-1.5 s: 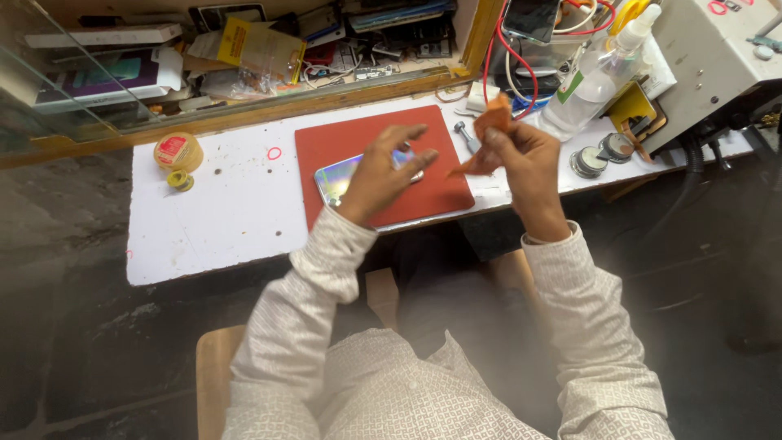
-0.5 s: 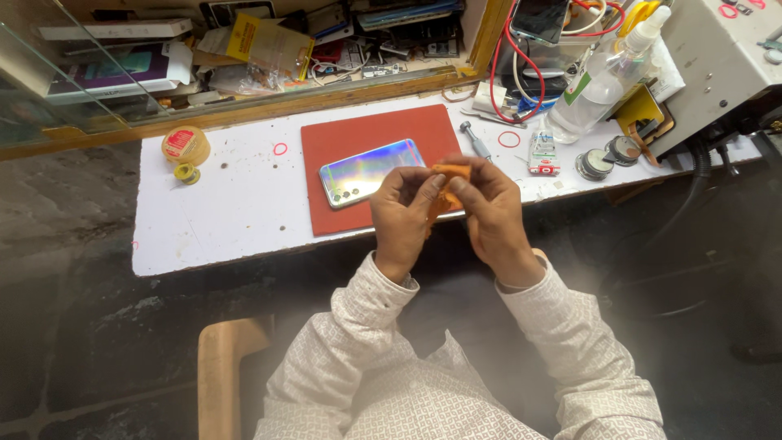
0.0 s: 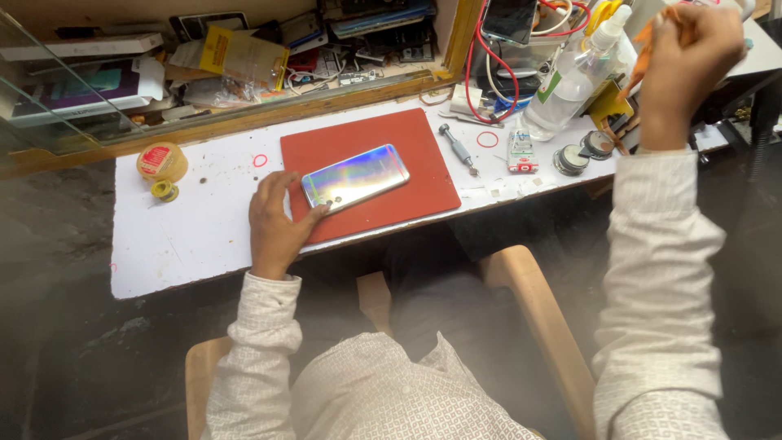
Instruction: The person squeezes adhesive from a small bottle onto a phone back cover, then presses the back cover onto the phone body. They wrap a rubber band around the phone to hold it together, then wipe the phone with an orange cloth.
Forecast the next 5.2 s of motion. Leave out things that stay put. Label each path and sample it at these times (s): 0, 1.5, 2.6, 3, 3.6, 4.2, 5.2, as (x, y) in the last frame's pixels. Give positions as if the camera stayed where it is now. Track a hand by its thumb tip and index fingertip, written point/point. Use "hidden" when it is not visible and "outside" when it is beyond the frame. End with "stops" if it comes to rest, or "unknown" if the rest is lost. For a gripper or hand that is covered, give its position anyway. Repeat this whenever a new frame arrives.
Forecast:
orange cloth: (648, 51) (422, 170) (336, 193) hidden hidden hidden (322, 193)
left hand: (328, 208)/(299, 177) (337, 221)/(309, 172) stops
right hand: (658, 21)/(670, 19) (427, 165)/(431, 163) (328, 232)/(338, 184) (312, 206)/(334, 160) (336, 193)/(364, 149) (356, 195)/(382, 152) (311, 235)/(324, 182)

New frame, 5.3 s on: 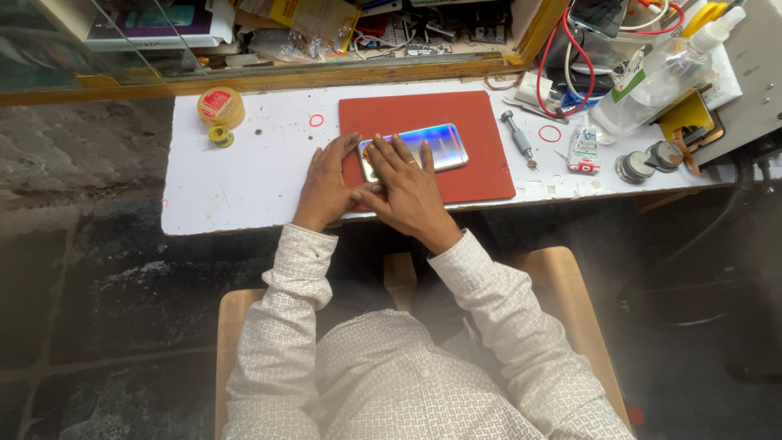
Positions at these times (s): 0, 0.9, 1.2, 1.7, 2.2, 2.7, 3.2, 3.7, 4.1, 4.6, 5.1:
orange cloth: (371, 160) (387, 174) (416, 170) (460, 164) (518, 142) (540, 128) (540, 128) (540, 128) (540, 128) (533, 123) (518, 114)
left hand: (377, 188)/(353, 136) (380, 186)/(356, 136) (379, 190)/(356, 137) (380, 190)/(356, 138) (381, 191)/(359, 135) (382, 194)/(369, 141) (385, 160)/(372, 128) (387, 144)/(385, 134) (388, 148)/(384, 137) (386, 146)/(382, 134) (391, 156)/(381, 137)
right hand: (355, 194)/(371, 147) (370, 227)/(383, 173) (407, 170)/(436, 131) (439, 187)/(465, 150) (528, 135)/(530, 118) (455, 129)/(457, 111) (457, 139)/(461, 118) (454, 134)/(459, 116) (444, 131)/(458, 116) (551, 128)/(565, 114) (512, 123)/(525, 109)

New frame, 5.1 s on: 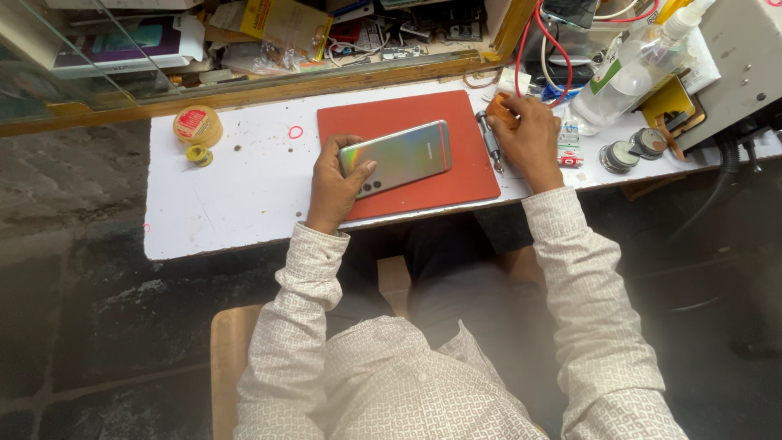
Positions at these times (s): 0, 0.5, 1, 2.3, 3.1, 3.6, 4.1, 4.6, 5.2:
orange cloth: (500, 111) (414, 126) (369, 142) (378, 137) (438, 120) (413, 124) (390, 136) (373, 142) (368, 138)
right hand: (494, 120)/(507, 105) (431, 150)/(421, 117) (374, 178)/(360, 141) (379, 167)/(371, 134) (433, 146)/(427, 114) (413, 152)/(404, 121) (395, 159)/(387, 126) (376, 167)/(369, 136) (374, 167)/(366, 136)

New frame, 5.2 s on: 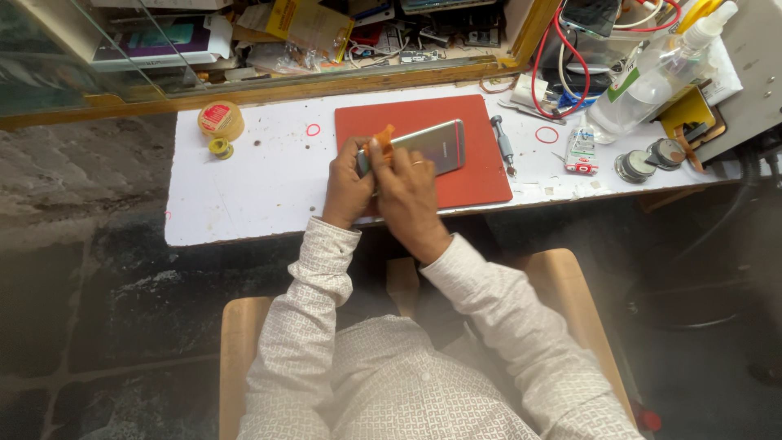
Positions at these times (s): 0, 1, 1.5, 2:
iridescent silver smartphone: (412, 153) (415, 137) (409, 148) (408, 152)
orange cloth: (384, 138) (456, 159) (439, 93) (431, 87)
left hand: (387, 160)/(380, 146) (385, 161)/(368, 146) (415, 113)/(413, 94) (415, 124)/(418, 106)
right hand: (389, 167)/(382, 136) (468, 126)/(458, 122) (449, 111)/(442, 104) (431, 125)/(429, 91)

